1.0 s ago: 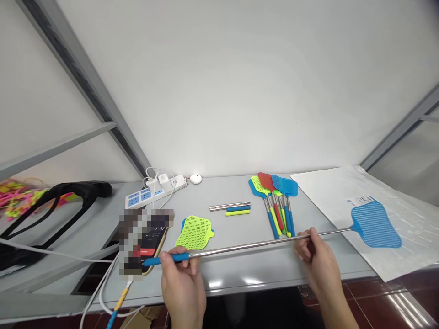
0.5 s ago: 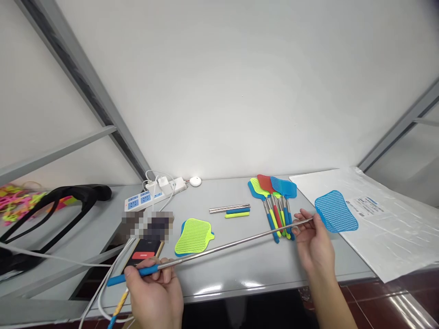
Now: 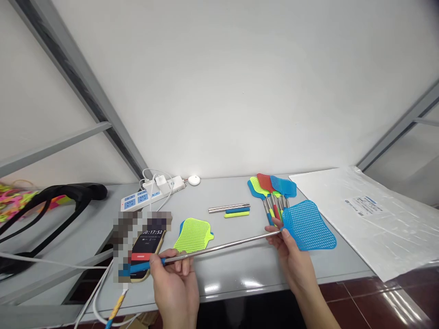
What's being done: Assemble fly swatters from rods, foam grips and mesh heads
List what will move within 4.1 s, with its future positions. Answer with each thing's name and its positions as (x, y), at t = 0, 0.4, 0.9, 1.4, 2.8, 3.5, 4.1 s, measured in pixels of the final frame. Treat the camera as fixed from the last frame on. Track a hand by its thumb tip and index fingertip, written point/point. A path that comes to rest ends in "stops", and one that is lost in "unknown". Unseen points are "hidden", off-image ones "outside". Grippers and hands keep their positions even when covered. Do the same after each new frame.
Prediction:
blue fly swatter: (233, 244) (238, 239) (250, 239) (280, 227) (286, 199) stops
green foam grip: (237, 215) (237, 215) (237, 215) (237, 215) (237, 215) (238, 230) (239, 257)
telescopic metal rod: (229, 207) (229, 207) (229, 207) (229, 207) (229, 207) (228, 203) (278, 255)
left hand: (156, 253)/(173, 256) (131, 263)/(151, 253) (156, 256)/(168, 257) (216, 245)/(226, 249) (224, 252)/(232, 251) (236, 236)/(237, 222) (230, 257)/(240, 262)
right hand: (283, 229)/(276, 222) (304, 219)/(298, 216) (296, 226)/(280, 219) (254, 235)/(246, 228) (230, 205)/(233, 202) (232, 202)/(232, 203) (283, 265)/(284, 262)

